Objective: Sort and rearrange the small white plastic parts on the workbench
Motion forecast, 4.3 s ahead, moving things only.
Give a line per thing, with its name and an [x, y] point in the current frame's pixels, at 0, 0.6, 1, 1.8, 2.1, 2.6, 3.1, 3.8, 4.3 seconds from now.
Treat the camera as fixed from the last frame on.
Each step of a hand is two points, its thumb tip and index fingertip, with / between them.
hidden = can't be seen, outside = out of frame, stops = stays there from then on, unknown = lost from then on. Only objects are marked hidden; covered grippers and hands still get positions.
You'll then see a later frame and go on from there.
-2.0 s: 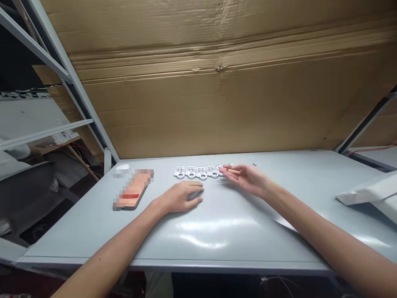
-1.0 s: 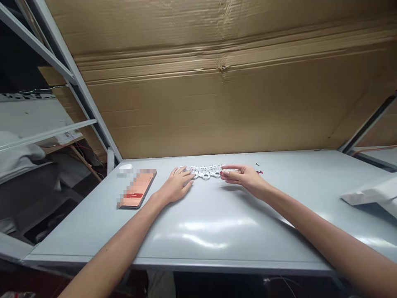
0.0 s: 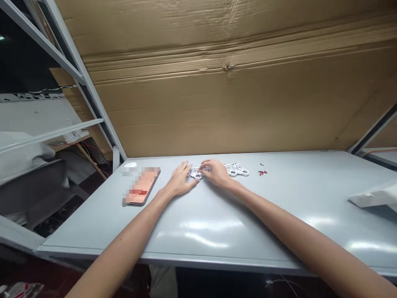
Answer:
tiny red pin: hidden hidden hidden hidden hidden hidden [257, 169] [253, 159] [230, 162]
left hand: [199, 180]/[194, 166] [199, 179]/[195, 170] [197, 178]/[193, 169] [197, 176]/[193, 166] [210, 191]/[213, 179] [215, 198]/[216, 181] [217, 196]/[216, 187] [216, 194]/[216, 186] [218, 195]/[215, 183]
right hand: [201, 171]/[198, 173] [200, 172]/[197, 177] [204, 174]/[195, 174] [258, 165]/[251, 163] [261, 171]/[260, 172] [262, 174]/[260, 174] [260, 173]/[257, 173] [253, 161]/[253, 164] [230, 161]/[228, 161]

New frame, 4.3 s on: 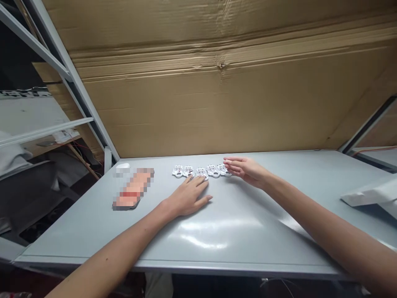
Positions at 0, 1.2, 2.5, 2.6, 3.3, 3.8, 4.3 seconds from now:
tiny red pin: [225, 163] [211, 166] hidden hidden hidden hidden hidden
left hand: [212, 197]/[210, 185] [210, 196]/[207, 178] [208, 191]/[206, 181] [207, 190]/[206, 180] [218, 192]/[215, 180] [222, 192]/[219, 180] [222, 195]/[222, 183]
right hand: [225, 162]/[223, 161] [213, 165]/[210, 164] [236, 164]/[231, 164] [242, 164]/[238, 165] [253, 174]/[251, 174] [252, 169]/[250, 172] [239, 159]/[238, 163]

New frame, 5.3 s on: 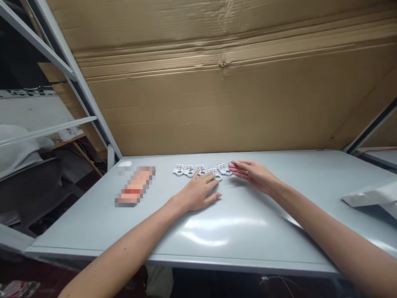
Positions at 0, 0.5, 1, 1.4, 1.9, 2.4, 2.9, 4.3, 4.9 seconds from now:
tiny red pin: [232, 164] [231, 164] [230, 166] [230, 167] [228, 168] [224, 172] [221, 176] hidden hidden
left hand: [221, 195]/[221, 187] [221, 195]/[221, 183] [221, 195]/[219, 182] [222, 197]/[219, 180] [221, 196]/[220, 184] [220, 195]/[220, 182] [220, 197]/[220, 187] [220, 198]/[223, 188] [217, 184]/[216, 176]
right hand: [234, 162]/[230, 164] [235, 163]/[231, 163] [230, 164]/[227, 166] [228, 167]/[228, 169] [227, 167]/[227, 171] [225, 173]/[223, 176] [223, 175]/[219, 178] [231, 180]/[219, 179] [249, 167]/[241, 165]

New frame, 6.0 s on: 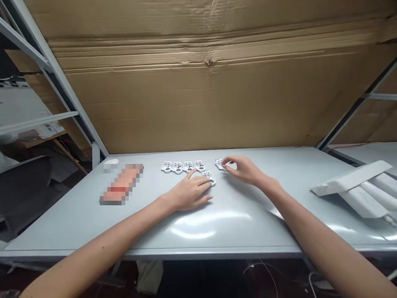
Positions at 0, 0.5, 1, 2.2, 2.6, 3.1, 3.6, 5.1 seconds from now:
white plastic ring part: [209, 177] [204, 179] [206, 179] [206, 179] [206, 179] [211, 177] [211, 167] [206, 163]
tiny red pin: [223, 163] [210, 164] [210, 166] [207, 174] hidden hidden hidden hidden
left hand: [212, 197]/[215, 189] [205, 194]/[209, 189] [204, 194]/[209, 186] [201, 195]/[205, 184] [202, 196]/[205, 185] [200, 191]/[202, 177] [200, 190]/[199, 183] [200, 189]/[198, 184]
right hand: [226, 166]/[223, 168] [210, 162]/[209, 167] [210, 164]/[211, 166] [210, 175]/[205, 177] [210, 176]/[206, 178] [213, 183]/[209, 175] [213, 171]/[209, 167] [205, 182]/[201, 177]

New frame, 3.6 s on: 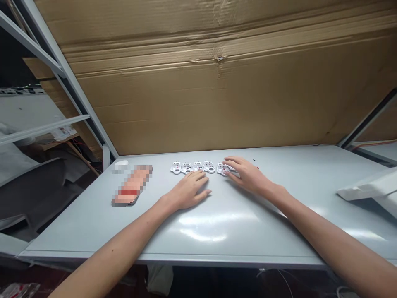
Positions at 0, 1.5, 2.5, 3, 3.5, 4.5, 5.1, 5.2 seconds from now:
white plastic ring part: [231, 163] [231, 163] [240, 162] [214, 186] stops
tiny red pin: [258, 167] [258, 167] [258, 167] [258, 167] [247, 168] [225, 168] stops
left hand: [211, 192]/[211, 185] [211, 191]/[209, 186] [209, 191]/[208, 184] [203, 182]/[207, 177] [209, 190]/[214, 180] stops
right hand: [225, 172]/[220, 168] [217, 184]/[211, 178] [238, 166]/[234, 162] [219, 180]/[214, 174] [261, 171]/[257, 170] [227, 167]/[224, 166] [223, 168]/[223, 169] [224, 170]/[223, 170]

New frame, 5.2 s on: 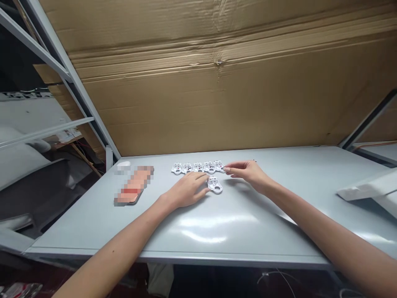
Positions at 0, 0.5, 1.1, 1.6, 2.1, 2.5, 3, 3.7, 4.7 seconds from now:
white plastic ring part: [215, 185] [215, 185] [214, 184] [214, 185] [214, 185] [222, 186] [236, 166] [226, 163] [229, 162]
tiny red pin: [225, 169] [217, 178] hidden hidden hidden hidden hidden hidden hidden
left hand: [210, 190]/[212, 182] [210, 192]/[213, 183] [210, 191]/[212, 183] [209, 191]/[211, 183] [209, 192]/[212, 182] [187, 170]/[186, 165] [188, 175]/[179, 171] [189, 179]/[179, 164] [201, 186]/[193, 172]
right hand: [223, 170]/[222, 170] [219, 179]/[216, 180] [217, 183]/[214, 185] [226, 187]/[216, 188] [220, 190]/[211, 183] [226, 194]/[217, 185] [237, 170]/[231, 161] [222, 179]/[217, 169] [217, 184]/[215, 171]

